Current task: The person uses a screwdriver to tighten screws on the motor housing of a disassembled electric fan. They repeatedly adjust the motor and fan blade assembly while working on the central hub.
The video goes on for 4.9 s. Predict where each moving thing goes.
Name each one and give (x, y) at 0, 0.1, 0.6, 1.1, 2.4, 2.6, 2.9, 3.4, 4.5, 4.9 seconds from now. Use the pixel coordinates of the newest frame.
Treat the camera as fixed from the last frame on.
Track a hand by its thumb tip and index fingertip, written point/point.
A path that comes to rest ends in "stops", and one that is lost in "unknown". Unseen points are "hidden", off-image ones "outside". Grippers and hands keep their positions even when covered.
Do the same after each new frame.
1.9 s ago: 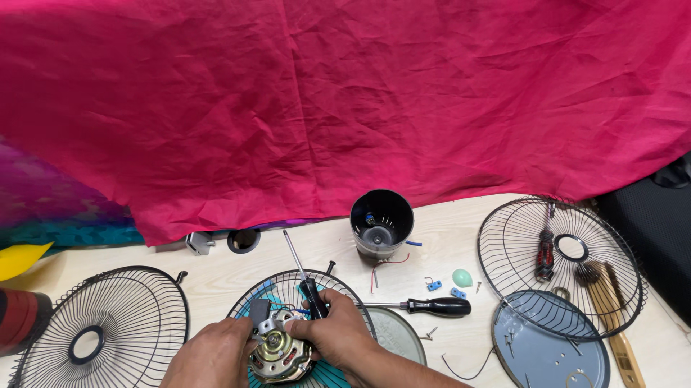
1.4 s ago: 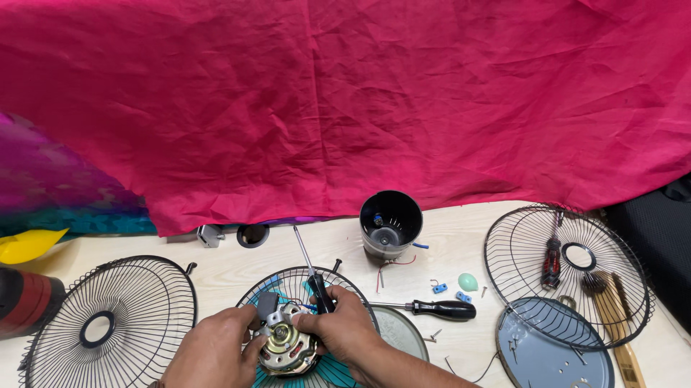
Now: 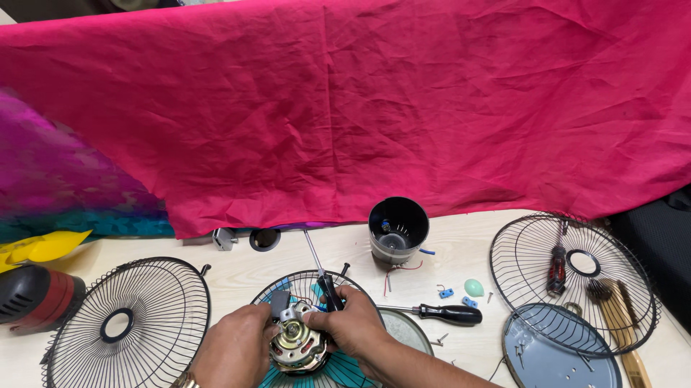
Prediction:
left hand: (271, 334)/(262, 326) (265, 336)/(271, 321) (270, 335)/(265, 322) (267, 335)/(259, 329) (263, 334)/(264, 319) (263, 337)/(264, 320) (266, 338)/(264, 313) (267, 339)/(262, 324) stops

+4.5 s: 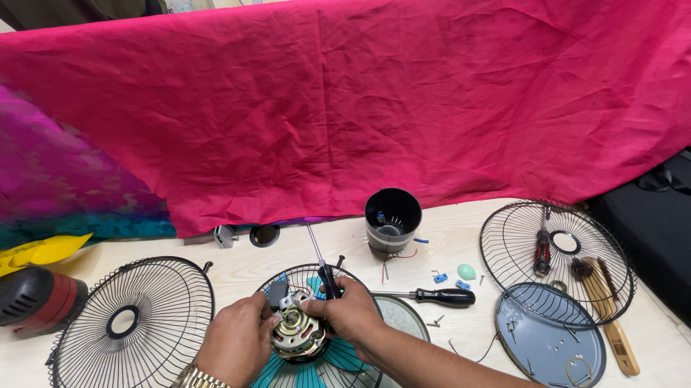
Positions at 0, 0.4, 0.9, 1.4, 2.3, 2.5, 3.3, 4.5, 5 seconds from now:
fan motor with teal blades and wire guard: (298, 333) (298, 333) (300, 337) (302, 336) (297, 346) (299, 348) (301, 343) (296, 341) (296, 341)
black-handled screwdriver: (324, 268) (323, 270) (324, 275) (324, 276) (314, 289) (315, 291) (332, 271) (260, 309) (254, 307)
left hand: (273, 322)/(268, 311) (272, 319)/(271, 310) (277, 315)/(271, 334) (280, 311)/(279, 330) (278, 313)/(284, 328) (280, 316)/(283, 325) (277, 322)/(272, 309) stops
right hand: (303, 305)/(317, 295) (303, 305)/(317, 296) (302, 308)/(319, 299) (305, 308)/(317, 303) (301, 320)/(313, 323) (301, 321)/(314, 324) (327, 303)/(336, 306) (275, 297)/(280, 269) (267, 295)/(269, 268)

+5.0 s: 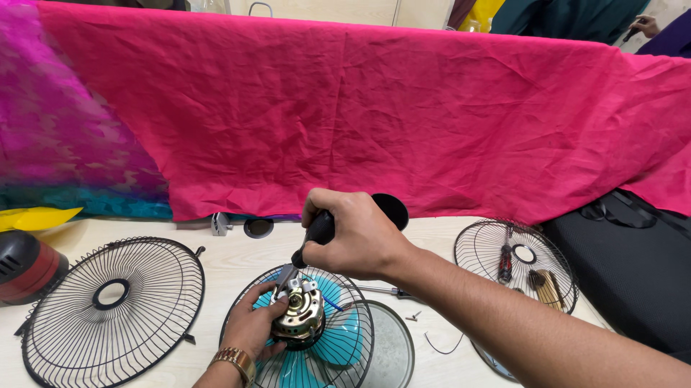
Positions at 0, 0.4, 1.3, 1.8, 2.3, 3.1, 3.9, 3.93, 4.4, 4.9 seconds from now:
black-handled screwdriver: (300, 258) (296, 257) (290, 262) (286, 282) (302, 256) (304, 261) (306, 263) (303, 264) (299, 266) (295, 267)
left hand: (285, 299)/(278, 287) (288, 298)/(282, 287) (291, 304)/(286, 291) (292, 302)/(289, 290) (293, 302)/(290, 290) stops
right hand: (314, 248)/(315, 227) (298, 239)/(308, 218) (276, 252)/(278, 225) (268, 264)/(276, 238) (285, 246)/(304, 216) (290, 250)/(301, 221) (297, 257)/(302, 226) (299, 259)/(295, 226) (295, 263)/(291, 228) (285, 250)/(294, 227)

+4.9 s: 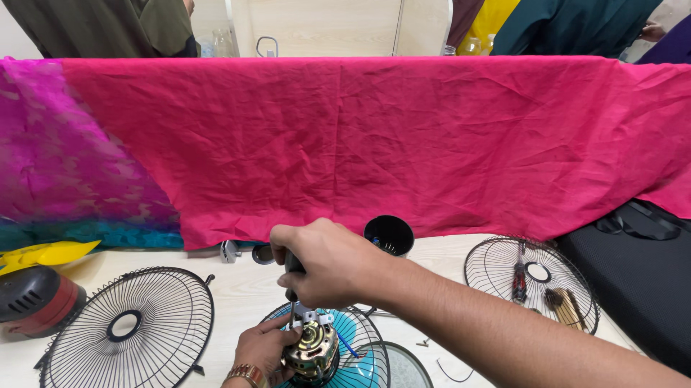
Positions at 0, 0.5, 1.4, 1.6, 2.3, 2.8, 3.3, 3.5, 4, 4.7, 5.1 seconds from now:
right hand: (282, 276)/(291, 254) (277, 272)/(297, 252) (272, 277)/(295, 249) (288, 290)/(271, 254) (279, 275)/(296, 247) (293, 280)/(311, 252) (287, 289)/(278, 254) (271, 282)/(279, 258) (282, 287)/(291, 259) (293, 284)/(282, 248) (288, 274)/(293, 244)

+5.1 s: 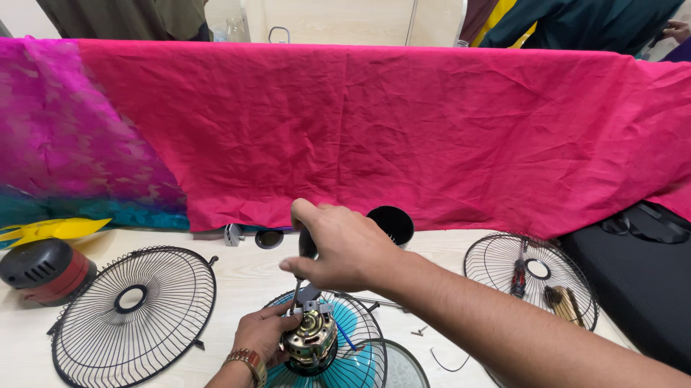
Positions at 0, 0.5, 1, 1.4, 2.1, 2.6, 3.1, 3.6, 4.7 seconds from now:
right hand: (289, 258)/(295, 229) (300, 273)/(302, 241) (298, 265)/(296, 234) (294, 266)/(293, 234) (290, 260)/(302, 230) (281, 264)/(284, 230) (286, 269)/(281, 237) (288, 265)/(303, 240) (291, 247)/(321, 230)

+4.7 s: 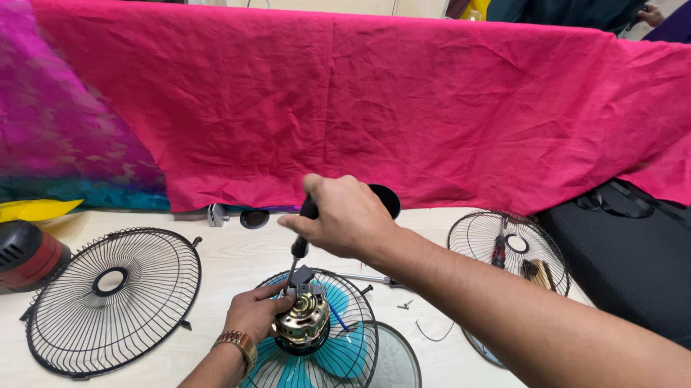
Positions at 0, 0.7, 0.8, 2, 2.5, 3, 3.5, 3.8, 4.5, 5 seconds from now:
fan motor with teal blades and wire guard: (302, 320) (305, 318) (304, 321) (310, 320) (310, 319) (318, 311) (316, 302) (314, 301) (314, 306) (311, 306)
black-handled screwdriver: (299, 249) (296, 256) (297, 259) (292, 255) (304, 252) (344, 280) (378, 303) (395, 315) (320, 231) (308, 242)
left hand: (293, 299)/(290, 287) (294, 297)/(291, 286) (295, 299)/(293, 285) (300, 300)/(296, 286) (300, 301)/(298, 284) (312, 323)/(298, 280) (317, 313)/(303, 272) (306, 301)/(298, 270) (319, 278)/(297, 279) (319, 277)/(295, 284)
right hand: (286, 227)/(317, 209) (293, 250)/(294, 206) (293, 242)/(319, 218) (292, 247)/(275, 214) (309, 226)/(321, 210) (336, 287)/(337, 272) (332, 301)/(334, 288) (347, 279)/(346, 269) (317, 190)/(332, 189) (300, 210)/(312, 207)

